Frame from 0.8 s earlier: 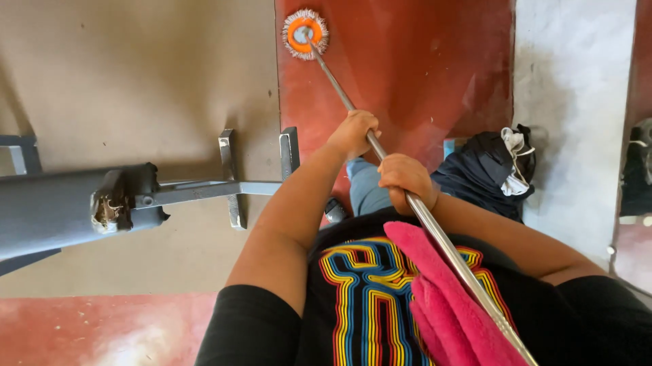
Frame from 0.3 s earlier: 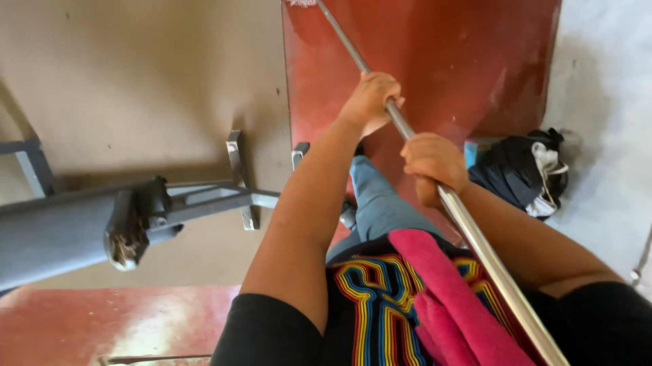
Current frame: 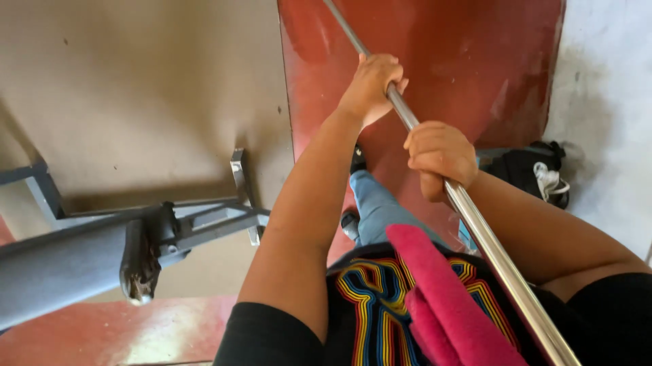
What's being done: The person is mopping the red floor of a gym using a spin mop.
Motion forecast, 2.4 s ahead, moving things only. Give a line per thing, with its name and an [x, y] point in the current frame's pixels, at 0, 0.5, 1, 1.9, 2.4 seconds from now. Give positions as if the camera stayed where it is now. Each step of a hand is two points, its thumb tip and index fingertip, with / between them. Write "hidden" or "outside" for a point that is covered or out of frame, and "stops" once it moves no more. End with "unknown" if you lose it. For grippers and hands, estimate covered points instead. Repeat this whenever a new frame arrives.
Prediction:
spin mop with steel handle and orange head: [360, 49] [381, 10] [345, 127] [344, 315] [376, 276]
left hand: [400, 86]/[391, 93] outside/[373, 3] [380, 143]/[367, 146] [379, 307]/[370, 314] [418, 273]/[409, 283]
right hand: [415, 163]/[414, 167] [396, 55]/[395, 57] [379, 232]/[373, 233] outside outside

